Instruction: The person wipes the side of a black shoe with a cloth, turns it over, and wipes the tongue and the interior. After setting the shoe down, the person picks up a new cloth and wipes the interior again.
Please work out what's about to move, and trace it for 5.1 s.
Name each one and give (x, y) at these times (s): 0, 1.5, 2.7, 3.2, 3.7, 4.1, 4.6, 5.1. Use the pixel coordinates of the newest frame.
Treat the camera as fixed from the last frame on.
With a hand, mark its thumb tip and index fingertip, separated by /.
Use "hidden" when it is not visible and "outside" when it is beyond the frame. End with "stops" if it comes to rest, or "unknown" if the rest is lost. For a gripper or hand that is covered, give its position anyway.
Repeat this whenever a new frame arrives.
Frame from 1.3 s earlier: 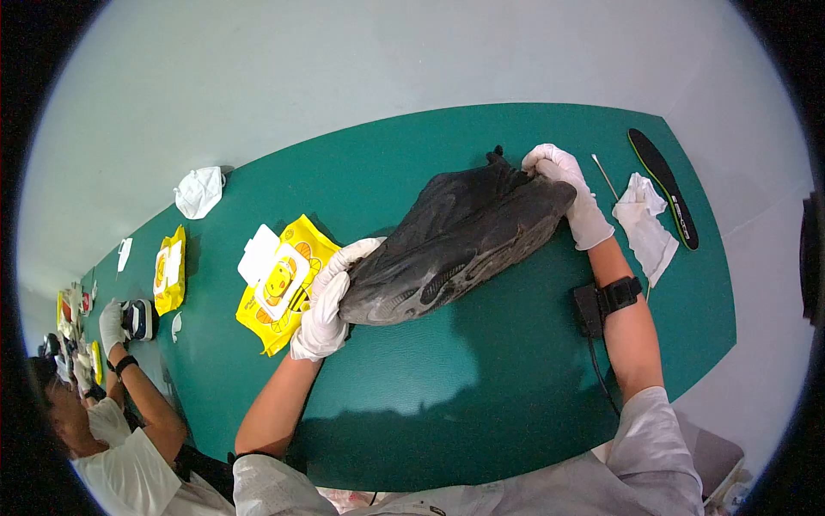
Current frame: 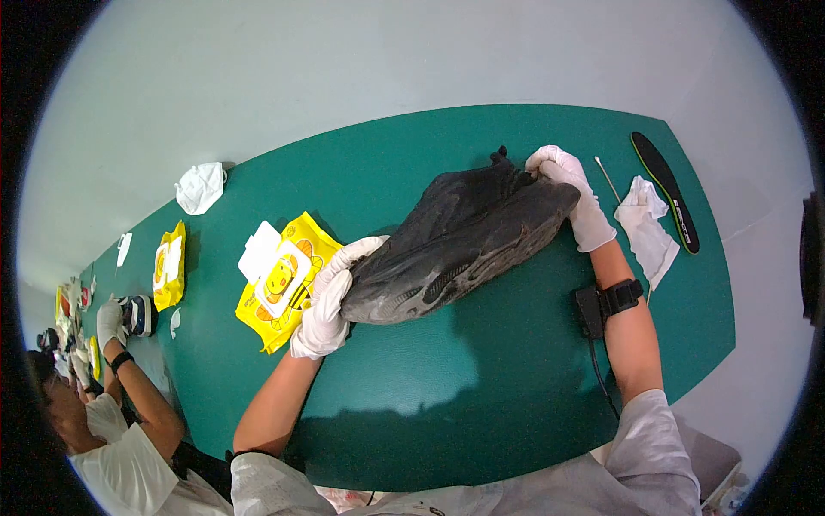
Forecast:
right hand: (542, 168)/(529, 167) (542, 167)/(532, 167) (523, 174)/(510, 158) (528, 164)/(517, 167) (523, 168)/(512, 165) (522, 170)/(513, 166) (521, 172)/(515, 165) (520, 172)/(521, 172)

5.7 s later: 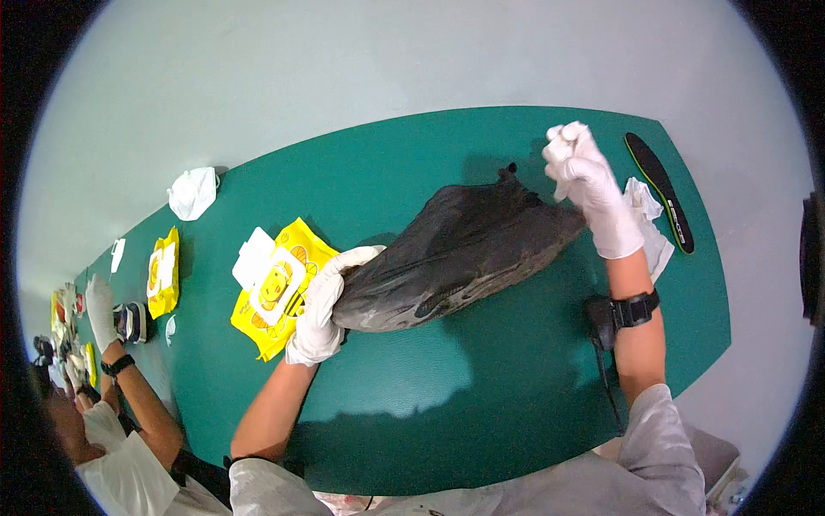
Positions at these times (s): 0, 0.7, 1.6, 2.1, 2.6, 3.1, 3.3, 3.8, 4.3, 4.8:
crumpled white wipe: (558, 150) (521, 192) (534, 187) (566, 156) (516, 190) (517, 194) (521, 178) (509, 185) (501, 192) (519, 190)
right hand: (556, 158)/(551, 135) (519, 204)/(519, 198) (537, 188)/(537, 174) (566, 161)/(574, 144) (509, 192)/(523, 175) (508, 197)/(527, 185) (506, 188)/(526, 180) (506, 187)/(529, 180) (495, 199)/(520, 190) (509, 203)/(516, 187)

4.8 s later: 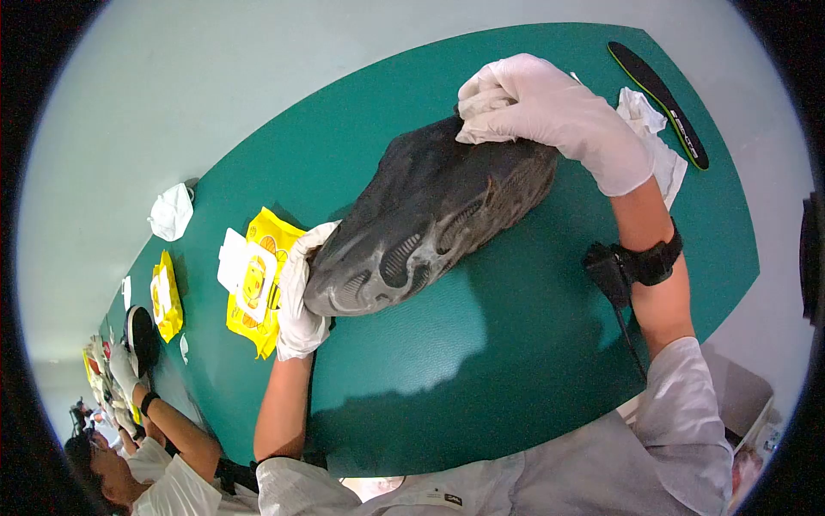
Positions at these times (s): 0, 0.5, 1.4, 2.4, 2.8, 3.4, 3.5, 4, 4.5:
crumpled white wipe: (480, 116) (476, 105) (476, 99) (479, 108) (484, 96) stops
right hand: (467, 133)/(477, 114) (463, 131)/(484, 105) (463, 119)/(469, 93) (463, 144)/(472, 122) (468, 123)/(484, 106) (471, 119)/(475, 95) (471, 118)/(478, 97) (469, 119)/(469, 95) (468, 119)/(469, 96)

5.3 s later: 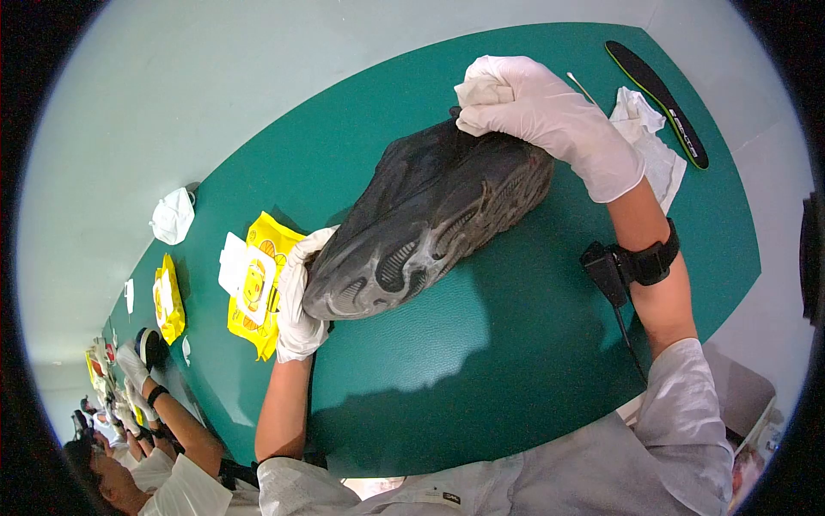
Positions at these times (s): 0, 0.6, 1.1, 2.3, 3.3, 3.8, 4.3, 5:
black shoe: hidden hidden (426, 213) (450, 218) (468, 211) (462, 220) (470, 220) (487, 247)
crumpled white wipe: (480, 95) (480, 97) (485, 88) (550, 138) (508, 155) (517, 257) (567, 254) (527, 163)
right hand: (465, 121)/(474, 108) (464, 129)/(473, 100) (471, 116)/(474, 94) (541, 151)/(537, 124) (497, 157)/(487, 140) (530, 259)/(512, 264) (561, 260)/(560, 271) (525, 176)/(509, 167)

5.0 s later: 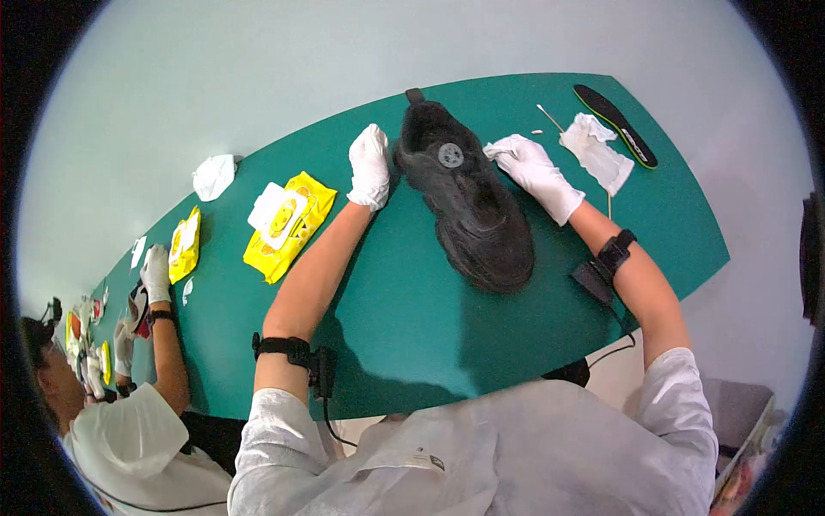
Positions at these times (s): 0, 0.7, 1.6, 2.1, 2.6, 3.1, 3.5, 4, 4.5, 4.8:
black shoe: (465, 193) (465, 193) (465, 193) (465, 193) (461, 200) (460, 202) (452, 205) (451, 200) (448, 214) (453, 212)
crumpled white wipe: (498, 151) (496, 151) (489, 136) (490, 134) (491, 129) (497, 126) (487, 128) (497, 134) (499, 134) (497, 147)
left hand: (376, 123)/(381, 143) (371, 102)/(375, 122) (379, 111)/(386, 136) (380, 99)/(390, 126) (396, 97)/(408, 101) (398, 99)/(409, 101) (393, 103)/(400, 120) (396, 105)/(399, 119) (403, 116)/(405, 124) (392, 126)/(395, 130)
right hand: (495, 158)/(486, 156) (498, 157)/(485, 155) (481, 144)/(472, 138) (487, 138)/(479, 139) (494, 132)/(482, 129) (498, 127)/(484, 127) (489, 127)/(479, 131) (499, 132)/(487, 128) (493, 129)/(492, 125) (496, 148)/(486, 136)

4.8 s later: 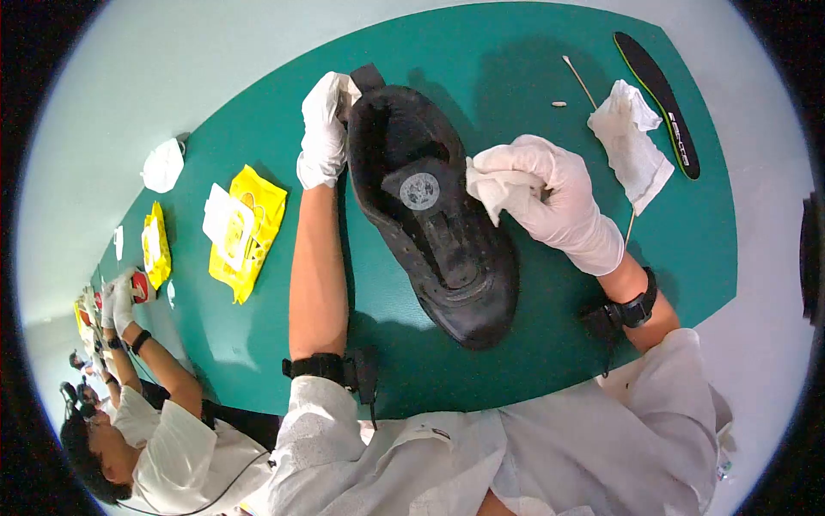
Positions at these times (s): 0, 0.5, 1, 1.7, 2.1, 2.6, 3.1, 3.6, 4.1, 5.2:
black shoe: (432, 213) (428, 208) (436, 207) (437, 204) (441, 202) (442, 198) (445, 200) (444, 202) (446, 208) (444, 210)
crumpled white wipe: (494, 188) (458, 262) (493, 209) (480, 348) (447, 301) (432, 359) (474, 366) (453, 296) (445, 230) (440, 243)
left hand: (349, 88)/(354, 90) (369, 90)/(387, 87) (372, 93)/(391, 90) (376, 93)/(393, 88) (394, 112)/(399, 92) (389, 109)/(396, 92) (393, 111)/(396, 92) (394, 111)/(397, 91) (385, 106)/(393, 90) (387, 112)/(391, 93)
right hand: (492, 188)/(480, 164) (466, 272)/(462, 271) (505, 221)/(482, 195) (496, 349)/(506, 340) (470, 294)/(461, 277) (462, 358)/(458, 341) (497, 366)/(490, 354) (471, 306)/(471, 300) (470, 235)/(469, 218) (453, 257)/(450, 247)

